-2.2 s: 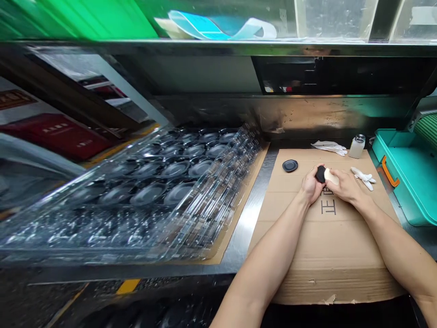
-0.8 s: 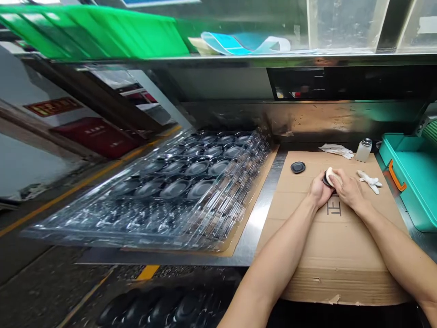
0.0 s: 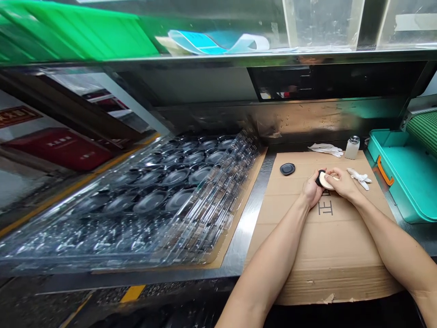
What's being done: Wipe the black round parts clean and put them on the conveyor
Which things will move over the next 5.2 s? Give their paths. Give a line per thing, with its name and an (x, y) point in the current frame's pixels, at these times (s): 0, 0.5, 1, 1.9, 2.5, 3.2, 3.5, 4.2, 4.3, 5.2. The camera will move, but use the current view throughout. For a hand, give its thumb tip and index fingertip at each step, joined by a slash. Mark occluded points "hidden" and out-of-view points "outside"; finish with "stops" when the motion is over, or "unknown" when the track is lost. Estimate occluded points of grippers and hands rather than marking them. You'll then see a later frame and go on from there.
cream half-round sponge: (325, 181) (324, 181) (324, 176) (333, 170) (325, 181) (328, 177) (328, 179) (329, 185) (331, 180) (336, 171)
left hand: (315, 170)/(325, 168) (317, 171)/(327, 170) (317, 171)/(328, 170) (313, 170)/(322, 168) (314, 169)/(324, 168) (314, 170)/(323, 169) (315, 170)/(324, 169) (314, 170)/(324, 170) (314, 170)/(323, 170) (304, 168)/(314, 165)
right hand: (324, 178)/(325, 178) (326, 175)/(325, 172) (326, 173)/(327, 167) (331, 172)/(333, 166) (322, 177)/(320, 175) (329, 174)/(326, 172) (328, 174)/(325, 173) (325, 180)/(321, 179) (327, 179)/(322, 178) (354, 177)/(354, 174)

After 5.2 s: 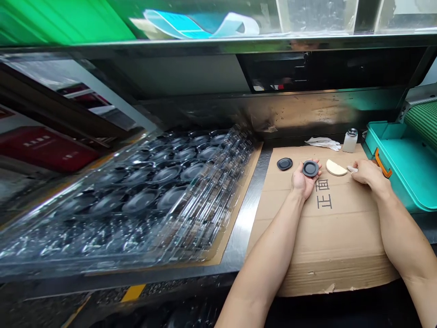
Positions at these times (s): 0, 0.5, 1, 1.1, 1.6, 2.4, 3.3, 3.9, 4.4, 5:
black round part: (311, 169) (316, 170) (318, 173) (320, 172) (320, 171) (322, 174) (321, 174) (319, 173) (309, 168) (320, 167)
white cloth-wrapped tool: (353, 169) (321, 176) (322, 168) (322, 170) (322, 171) (325, 170) (324, 169) (326, 173) (338, 194) (338, 194)
left hand: (301, 162)/(312, 159) (309, 164)/(318, 159) (311, 164)/(321, 160) (314, 164)/(325, 161) (314, 164)/(324, 162) (317, 166)/(327, 164) (318, 165)/(326, 166) (312, 166)/(322, 167) (301, 162)/(311, 160) (330, 171)/(313, 151)
right hand: (352, 170)/(352, 168) (318, 178)/(315, 177) (325, 171)/(322, 169) (323, 170)/(319, 168) (323, 174)/(322, 175) (325, 172)/(322, 171) (324, 169)/(321, 169) (325, 175)/(324, 178) (331, 166)/(337, 176) (331, 172)/(331, 164)

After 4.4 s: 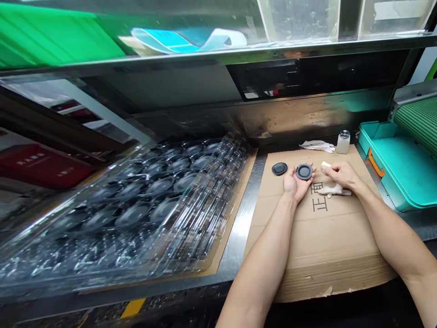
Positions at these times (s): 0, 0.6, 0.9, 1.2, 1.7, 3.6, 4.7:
black round part: (304, 171) (313, 170) (314, 170) (308, 175) (276, 167) hidden hidden
cream half-round sponge: (327, 168) (328, 169) (328, 169) (328, 168) (329, 167) (340, 170) (308, 172)
left hand: (295, 166)/(304, 163) (323, 173)/(306, 154) (326, 175)/(310, 155) (312, 172)/(312, 171) (288, 170)/(277, 161) unknown
right hand: (325, 168)/(331, 177) (326, 174)/(326, 166) (325, 174)/(326, 166) (326, 174)/(326, 166) (325, 174)/(326, 166) (327, 174)/(324, 172) (311, 179)/(307, 173)

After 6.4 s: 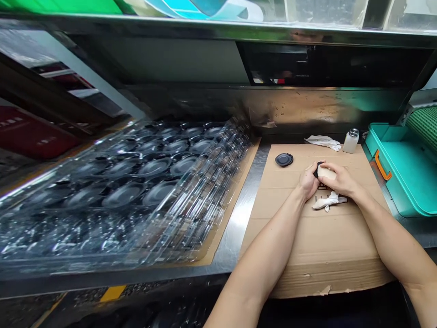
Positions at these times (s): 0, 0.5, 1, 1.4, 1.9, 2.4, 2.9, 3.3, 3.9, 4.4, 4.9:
black round part: (319, 169) (320, 169) (318, 170) (320, 173) (322, 171) (323, 175) (322, 173) (324, 174) (321, 172) (310, 166) (322, 168)
cream half-round sponge: (325, 173) (323, 177) (327, 167) (326, 171) (325, 183) (331, 164) (334, 162) (335, 171) (339, 172) (361, 179) (361, 179)
white cloth-wrapped tool: (328, 200) (328, 200) (328, 200) (328, 200) (328, 200) (328, 200) (328, 200) (328, 200) (328, 200) (324, 198) (323, 179)
left hand: (315, 162)/(324, 161) (315, 162)/(325, 161) (312, 163)/(321, 162) (316, 163)/(324, 163) (318, 162)/(325, 163) (318, 164)/(325, 167) (317, 163)/(325, 166) (320, 163)/(327, 167) (315, 162)/(321, 163) (302, 159)/(311, 157) (317, 163)/(324, 162)
right hand: (323, 180)/(320, 166) (322, 174)/(319, 168) (323, 170)/(325, 162) (324, 170)/(325, 162) (323, 175)/(326, 176) (329, 165)/(331, 161) (331, 163)/(332, 160) (333, 166)/(333, 166) (340, 168)/(340, 168) (321, 201)/(323, 199) (323, 176)/(319, 173)

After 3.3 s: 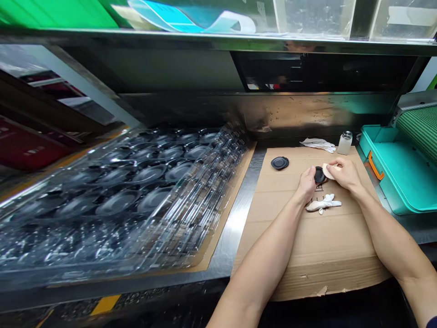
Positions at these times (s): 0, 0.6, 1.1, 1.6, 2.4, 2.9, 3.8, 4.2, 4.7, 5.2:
black round part: (319, 175) (316, 172) (305, 167) (317, 169) (319, 175) (319, 173) (318, 172) (315, 171) (314, 171) (325, 182)
cream half-round sponge: (328, 171) (333, 172) (352, 178) stops
white cloth-wrapped tool: (324, 203) (324, 203) (319, 198) (319, 180) (322, 169) (325, 183) (324, 185) (317, 183) (326, 174) (328, 169)
left hand: (315, 164)/(322, 168) (309, 163)/(316, 164) (296, 161)/(305, 159) (311, 164)/(319, 163) (316, 165)/(322, 166) (316, 164)/(321, 166) (311, 167)/(321, 166) (306, 167)/(316, 164) (306, 166)/(314, 165) (324, 168)/(328, 172)
right hand: (327, 167)/(328, 167) (334, 168)/(334, 168) (316, 201)/(318, 199) (317, 177)/(314, 174) (323, 169)/(322, 170) (327, 173)/(326, 176) (320, 180)/(320, 183) (316, 177)/(315, 178) (323, 172)/(322, 174) (327, 167)/(324, 168)

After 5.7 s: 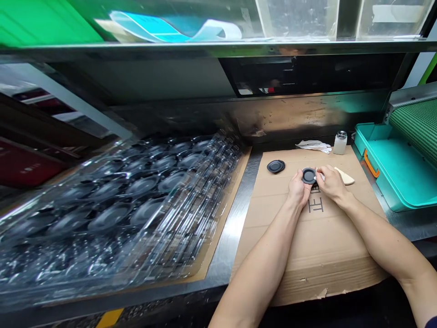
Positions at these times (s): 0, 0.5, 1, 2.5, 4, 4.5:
black round part: (309, 176) (304, 171) (310, 172) (309, 170) (283, 209) hidden
cream half-round sponge: (345, 177) (334, 169) (312, 173) (336, 175) stops
white cloth-wrapped tool: (320, 176) (323, 205) (323, 205) (323, 181) (307, 188) hidden
left hand: (300, 169)/(308, 168) (294, 166)/(304, 162) (305, 167)/(311, 165) (319, 174)/(303, 151) (349, 160)/(346, 143) outside
right hand: (317, 174)/(316, 174) (327, 171)/(331, 169) (312, 181)/(308, 173) (321, 181)/(325, 183) (310, 192)/(310, 187) unknown

